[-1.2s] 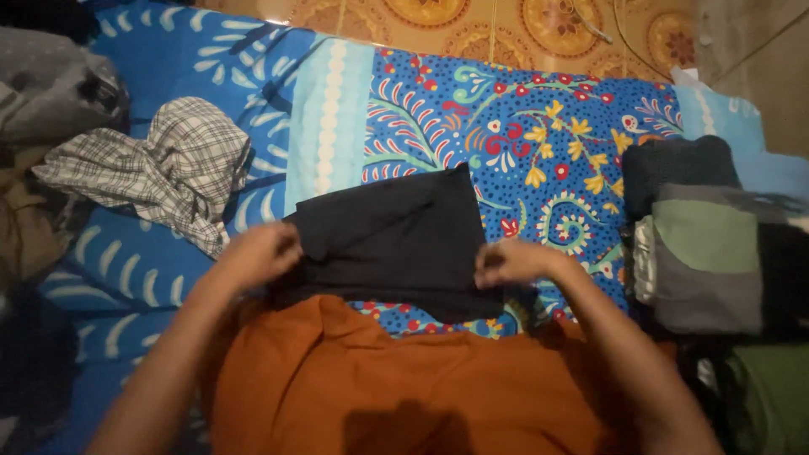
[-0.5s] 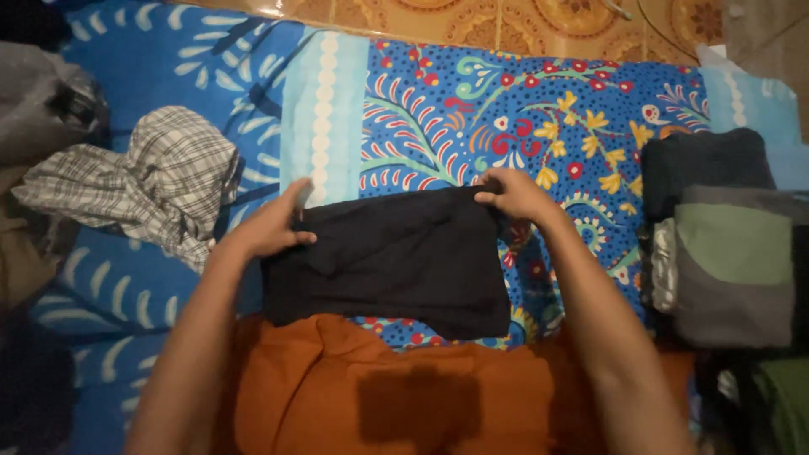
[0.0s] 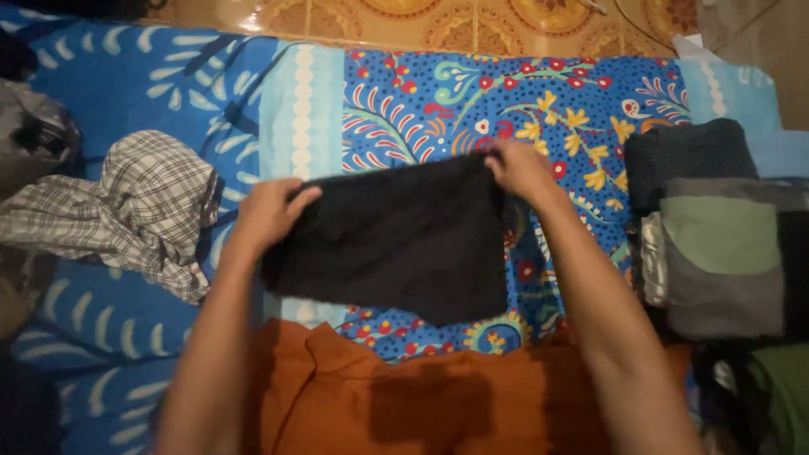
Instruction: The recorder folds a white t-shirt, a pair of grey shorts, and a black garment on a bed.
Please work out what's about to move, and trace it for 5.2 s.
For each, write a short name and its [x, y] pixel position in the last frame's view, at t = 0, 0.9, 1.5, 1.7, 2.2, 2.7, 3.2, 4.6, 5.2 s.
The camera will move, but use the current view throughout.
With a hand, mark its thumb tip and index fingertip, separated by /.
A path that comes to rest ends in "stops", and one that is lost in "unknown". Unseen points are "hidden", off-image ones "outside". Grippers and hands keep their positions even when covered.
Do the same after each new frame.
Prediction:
black garment: [392, 240] [398, 224] [397, 250] [398, 256] [412, 265] [399, 253] [383, 256] [374, 278] [372, 246]
left hand: [317, 193]/[298, 202] [305, 283]/[319, 264] [306, 314]/[320, 301] [289, 278]/[280, 257] [332, 301]/[330, 281] [295, 261]/[276, 236] [250, 230]/[262, 229] [253, 331]/[274, 308] [252, 257]/[258, 235]
right hand: [486, 164]/[491, 151] [480, 319]/[468, 288] [506, 324]/[492, 306] [479, 340]/[481, 308] [368, 306]/[359, 261] [348, 283]/[335, 270] [277, 266]/[271, 217] [497, 326]/[480, 315] [466, 193]/[462, 174]

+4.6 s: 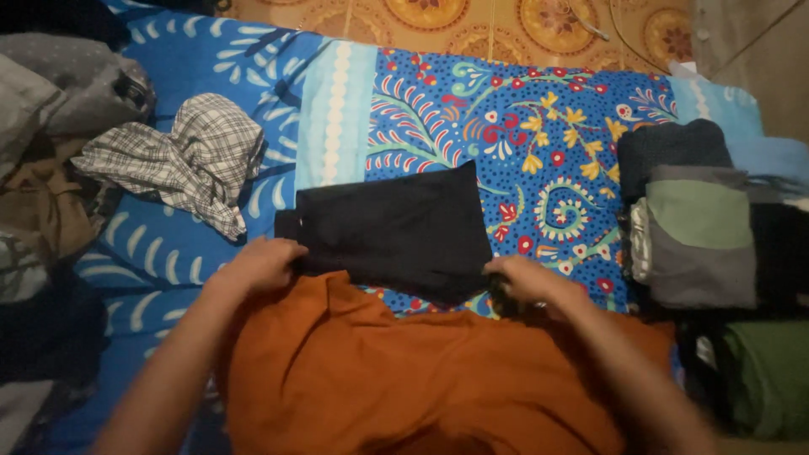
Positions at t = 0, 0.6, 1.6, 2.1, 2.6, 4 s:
black garment: [392, 234] [392, 206] [383, 210] [390, 205] [442, 193] [540, 226]
left hand: [284, 267]/[303, 251] [289, 201]/[296, 183] [301, 219]/[295, 193] [320, 210]/[318, 189] [432, 168]/[433, 148] [539, 220]/[534, 220]
right hand: [501, 285]/[486, 276] [479, 164]/[475, 147] [383, 209]/[383, 172] [324, 265]/[333, 200] [454, 195]/[482, 175] [564, 215]/[584, 194]

